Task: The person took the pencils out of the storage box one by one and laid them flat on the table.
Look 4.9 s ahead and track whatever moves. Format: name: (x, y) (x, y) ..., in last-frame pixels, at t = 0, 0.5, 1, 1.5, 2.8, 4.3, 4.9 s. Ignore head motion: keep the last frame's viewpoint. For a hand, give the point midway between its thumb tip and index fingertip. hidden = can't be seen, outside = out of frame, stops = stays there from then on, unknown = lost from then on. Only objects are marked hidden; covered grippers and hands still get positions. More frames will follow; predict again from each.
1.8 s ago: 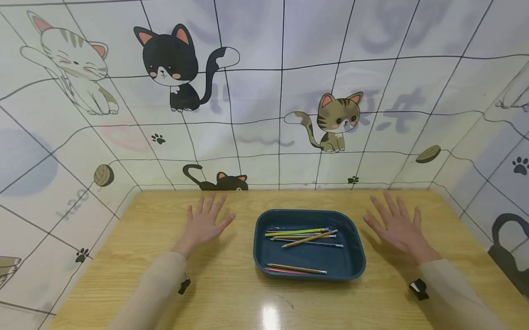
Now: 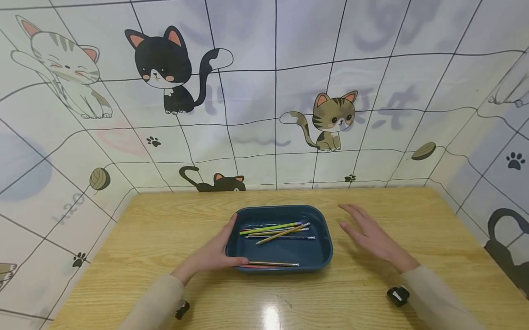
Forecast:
dark blue storage box: (279, 239) (263, 237) (248, 235) (240, 233) (221, 237) stops
yellow pencil: (283, 234) (269, 232) (254, 229) (248, 229) (228, 233) (223, 229) (226, 220)
dark blue pencil: (287, 237) (272, 236) (257, 233) (250, 231) hidden hidden (230, 235)
yellow and black striped pencil: (271, 264) (256, 262) (241, 259) (234, 256) (215, 259) stops
left hand: (245, 236) (230, 235) (214, 235) (208, 233) (188, 235) stops
right hand: (344, 214) (322, 214) (302, 215) (279, 221) (239, 230) (233, 229) (238, 221)

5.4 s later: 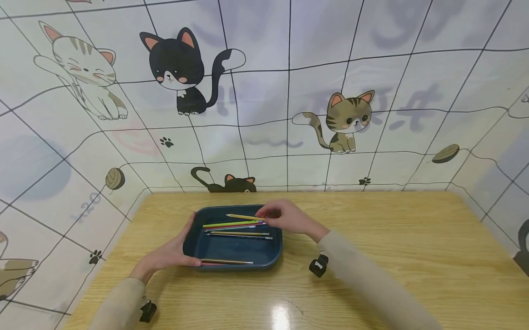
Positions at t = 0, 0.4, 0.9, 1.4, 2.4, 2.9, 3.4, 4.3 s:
yellow pencil: (250, 217) (266, 216) (286, 215) (309, 215) (321, 216) stops
right hand: (263, 219) (279, 217) (298, 215) (318, 217) (329, 216) (328, 216) (330, 209) (301, 221)

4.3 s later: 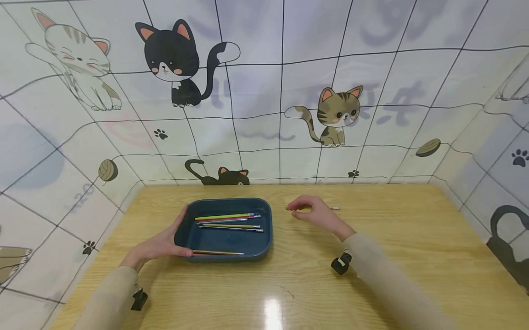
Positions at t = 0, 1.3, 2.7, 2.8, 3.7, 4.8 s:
dark blue pencil: (232, 228) (232, 228) (229, 227) (228, 227) (224, 233) (220, 219)
right hand: (292, 212) (250, 228) (232, 229) (231, 230) (233, 234) (230, 226)

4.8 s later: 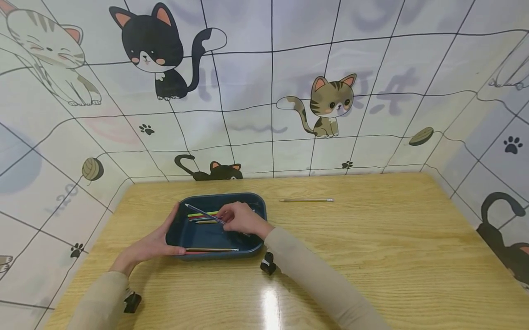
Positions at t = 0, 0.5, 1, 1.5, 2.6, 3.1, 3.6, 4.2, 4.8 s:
dark blue pencil: (212, 217) (211, 215) (215, 210) (242, 210) (309, 208) stops
right hand: (223, 224) (221, 218) (230, 214) (257, 213) (318, 209) stops

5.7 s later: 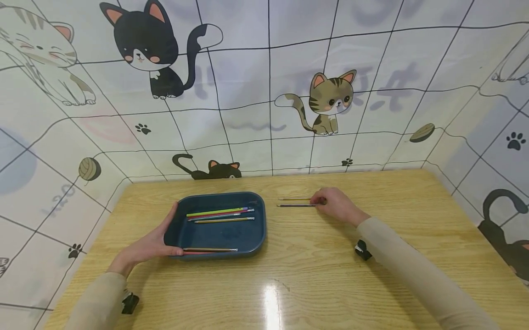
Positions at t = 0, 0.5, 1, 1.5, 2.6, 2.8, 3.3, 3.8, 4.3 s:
right hand: (317, 205) (306, 202) (286, 204) (263, 213) (223, 241) (222, 243) (221, 247) (223, 244) (220, 237)

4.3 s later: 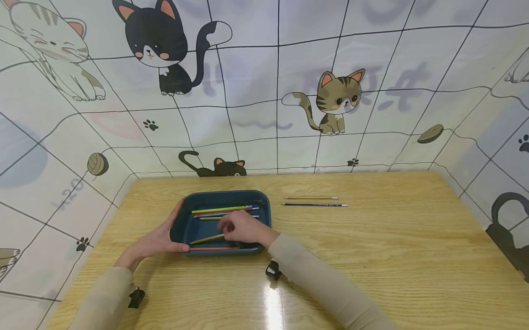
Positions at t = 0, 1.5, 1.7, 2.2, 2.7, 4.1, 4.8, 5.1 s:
yellow and black striped pencil: (216, 237) (223, 216) (227, 212) (254, 205) (284, 200) (315, 210) stops
right hand: (225, 234) (232, 214) (238, 210) (263, 205) (294, 200) (324, 211) stops

